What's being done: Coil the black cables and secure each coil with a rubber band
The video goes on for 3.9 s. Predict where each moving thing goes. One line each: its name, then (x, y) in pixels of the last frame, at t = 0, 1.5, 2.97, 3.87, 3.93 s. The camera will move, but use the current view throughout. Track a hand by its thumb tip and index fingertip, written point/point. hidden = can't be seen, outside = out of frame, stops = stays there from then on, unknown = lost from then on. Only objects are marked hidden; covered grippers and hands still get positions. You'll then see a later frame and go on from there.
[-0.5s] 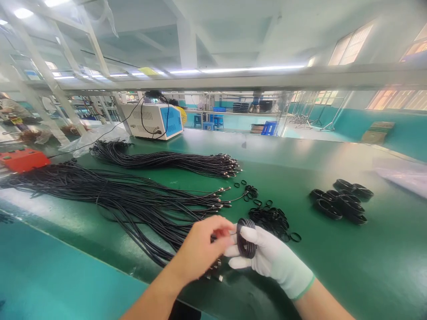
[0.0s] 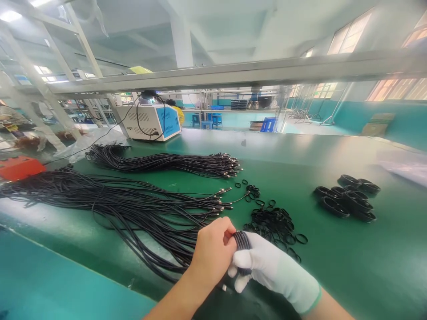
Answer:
black cable: (242, 250) (270, 221) (268, 241) (248, 226) (246, 229)
black rubber band: hidden (248, 222) (251, 258) hidden hidden
left hand: (230, 238)/(234, 240) (244, 223)/(240, 229) (238, 248)/(242, 256) (238, 225)/(245, 215) (234, 225)/(246, 217)
right hand: (233, 261)/(223, 253) (270, 231)/(254, 220) (260, 270)/(251, 238) (241, 237)/(240, 210) (241, 239)/(235, 213)

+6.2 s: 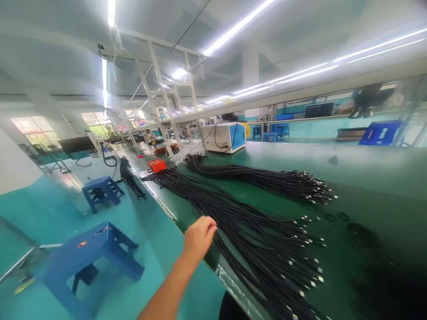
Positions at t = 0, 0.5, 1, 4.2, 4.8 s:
black cable: (212, 228) (187, 213) (171, 226) (214, 165) (403, 297)
left hand: (213, 228)/(215, 228) (190, 201)/(189, 201) (163, 178)/(167, 180) (224, 170)/(228, 166) (371, 264)/(387, 277)

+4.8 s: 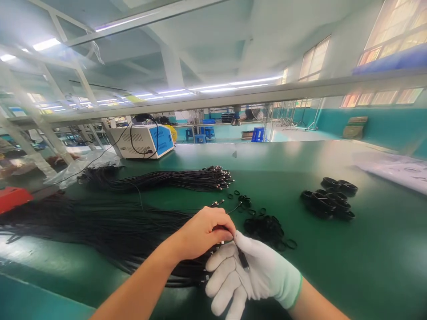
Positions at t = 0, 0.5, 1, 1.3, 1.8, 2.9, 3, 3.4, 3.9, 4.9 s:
black cable: (239, 250) (269, 230) (252, 234) (237, 247) (248, 238) (234, 271) (237, 275) (250, 231) (228, 294) (228, 260)
left hand: (228, 235)/(234, 240) (227, 241)/(229, 246) (225, 259)/(224, 267) (229, 226)/(229, 231) (228, 270)/(226, 275) (233, 260)/(228, 255) (229, 246)/(228, 246) (221, 251)/(223, 258) (219, 271)/(220, 268) (225, 265)/(216, 264)
right hand: (235, 233)/(208, 267) (289, 213)/(281, 206) (244, 218)/(230, 225) (237, 257)/(215, 262) (245, 222)/(232, 224) (236, 271)/(223, 271) (239, 271)/(224, 268) (248, 215)/(236, 209) (224, 286)/(214, 291) (220, 250)/(211, 247)

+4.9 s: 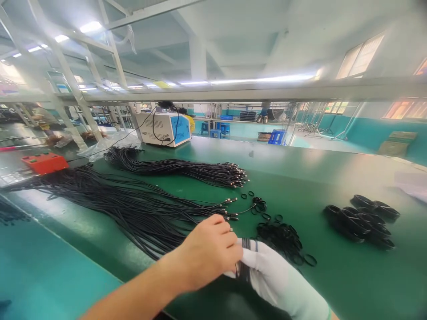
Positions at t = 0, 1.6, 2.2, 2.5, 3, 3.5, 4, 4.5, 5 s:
black cable: (245, 260) (244, 268) (235, 303) (238, 315) (239, 316) (237, 281) (248, 266) (250, 250) (260, 261)
left hand: (241, 264)/(231, 260) (233, 265)/(240, 259) (218, 289)/(232, 288) (226, 298)/(245, 283) (225, 294)/(249, 290) (226, 265)/(245, 273) (238, 255)/(239, 244) (239, 261)/(241, 256) (245, 247)/(251, 246)
right hand: (238, 248)/(228, 243) (241, 289)/(227, 306) outside unknown

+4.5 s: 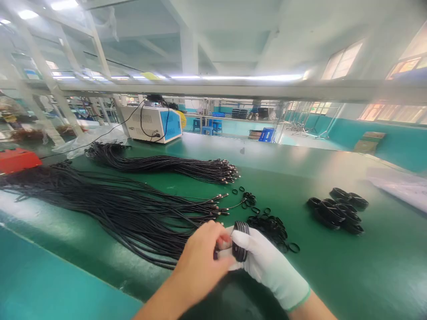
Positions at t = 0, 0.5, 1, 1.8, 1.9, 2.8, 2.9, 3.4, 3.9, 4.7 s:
black cable: (240, 242) (249, 252) (255, 246) (292, 221) (291, 219) (278, 221) (274, 220) (279, 235) (257, 234) (278, 236)
black rubber band: hidden hidden hidden (253, 231) (251, 224) (258, 219) (258, 221) (260, 242) (250, 249) (254, 233)
left hand: (230, 253)/(232, 248) (235, 240)/(241, 238) (244, 233)/(250, 239) (248, 229)/(250, 231) (249, 223)/(248, 226) (258, 219)/(253, 221) (260, 222)/(256, 224) (248, 236)/(246, 238) (252, 268)/(256, 221) (248, 236)/(249, 228)
right hand: (232, 235)/(226, 242) (240, 256)/(234, 254) (245, 255)/(239, 250) (287, 211)/(277, 210) (283, 211)/(276, 209) (265, 215)/(266, 211) (260, 216)/(263, 211) (281, 259)/(264, 243) (248, 250)/(250, 214) (289, 255)/(266, 231)

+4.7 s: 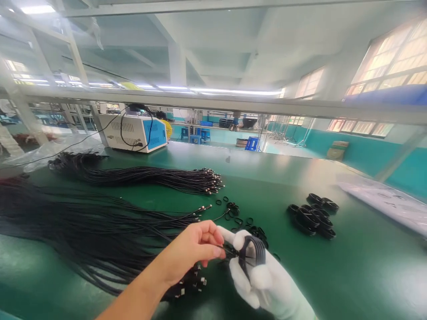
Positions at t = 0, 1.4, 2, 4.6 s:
black cable: (252, 255) (221, 252) (218, 258) (331, 265)
left hand: (225, 256)/(226, 247) (225, 254)/(223, 257) (209, 245)/(224, 242) (184, 239)/(197, 232)
right hand: (261, 277)/(243, 249) (221, 266)/(216, 247) (219, 278)/(212, 253) (209, 297)/outside

